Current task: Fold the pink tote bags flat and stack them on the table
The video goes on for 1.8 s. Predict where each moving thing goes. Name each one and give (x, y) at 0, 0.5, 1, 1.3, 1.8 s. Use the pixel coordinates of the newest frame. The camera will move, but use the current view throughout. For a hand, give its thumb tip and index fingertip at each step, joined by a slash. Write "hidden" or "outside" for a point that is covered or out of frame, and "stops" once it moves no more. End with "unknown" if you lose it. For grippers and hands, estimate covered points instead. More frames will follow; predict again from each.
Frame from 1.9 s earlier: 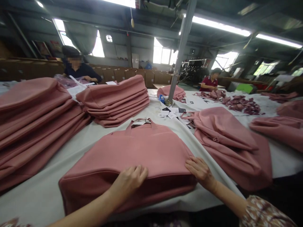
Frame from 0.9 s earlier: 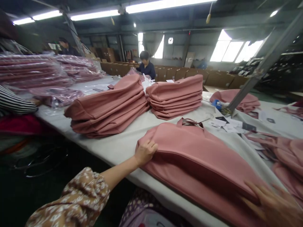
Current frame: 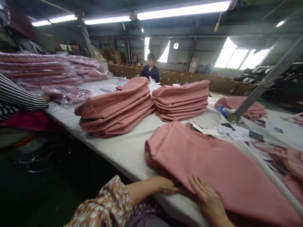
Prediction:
pink tote bag with paper tags: (215, 169) (198, 161) (193, 161) (197, 160) (187, 159)
left hand: (186, 195)/(186, 185) (166, 163)/(180, 161) (210, 183)/(223, 174) (233, 183)/(258, 185) (232, 216)/(248, 219)
right hand: (205, 192)/(191, 179) (208, 193)/(201, 176) (275, 210)/(262, 194) outside/(258, 222) outside/(240, 215)

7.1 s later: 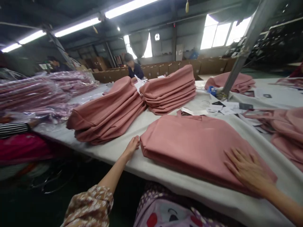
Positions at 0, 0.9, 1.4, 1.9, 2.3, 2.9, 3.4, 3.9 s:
pink tote bag with paper tags: (201, 148) (179, 142) (179, 139) (175, 144) (182, 142) (186, 142) (175, 145) (188, 140)
right hand: (231, 166)/(225, 156) (229, 177)/(222, 157) (227, 177)/(219, 165) (231, 176)/(220, 164) (262, 183)/(270, 163) (256, 168)/(259, 173) (257, 174)/(259, 175) (245, 156)/(235, 143)

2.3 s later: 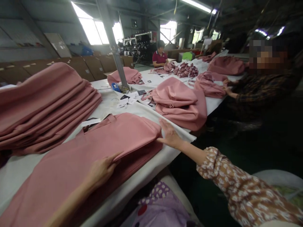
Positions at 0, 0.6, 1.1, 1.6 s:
pink tote bag with paper tags: (85, 167) (94, 161) (82, 176) (94, 157)
left hand: (117, 161)/(122, 154) (116, 165)/(122, 155) (120, 178)/(130, 165) (119, 178)/(132, 165)
right hand: (156, 141)/(154, 126) (154, 132)/(157, 133) (157, 135)/(158, 134) (140, 134)/(132, 129)

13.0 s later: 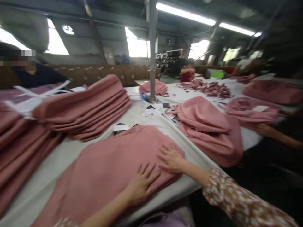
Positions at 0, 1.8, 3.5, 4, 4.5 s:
pink tote bag with paper tags: (116, 170) (123, 161) (129, 151) (130, 149) (117, 162)
left hand: (152, 189)/(158, 174) (89, 145)/(91, 141) unknown
right hand: (157, 170)/(155, 157) (148, 135)/(147, 126) (134, 122)/(133, 119) unknown

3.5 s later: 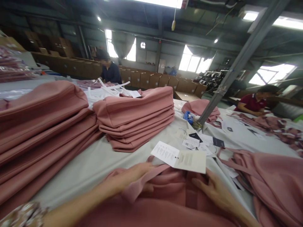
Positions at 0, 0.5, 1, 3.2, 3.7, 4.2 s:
pink tote bag with paper tags: (163, 208) (169, 213) outside (184, 200) (167, 197) (152, 194)

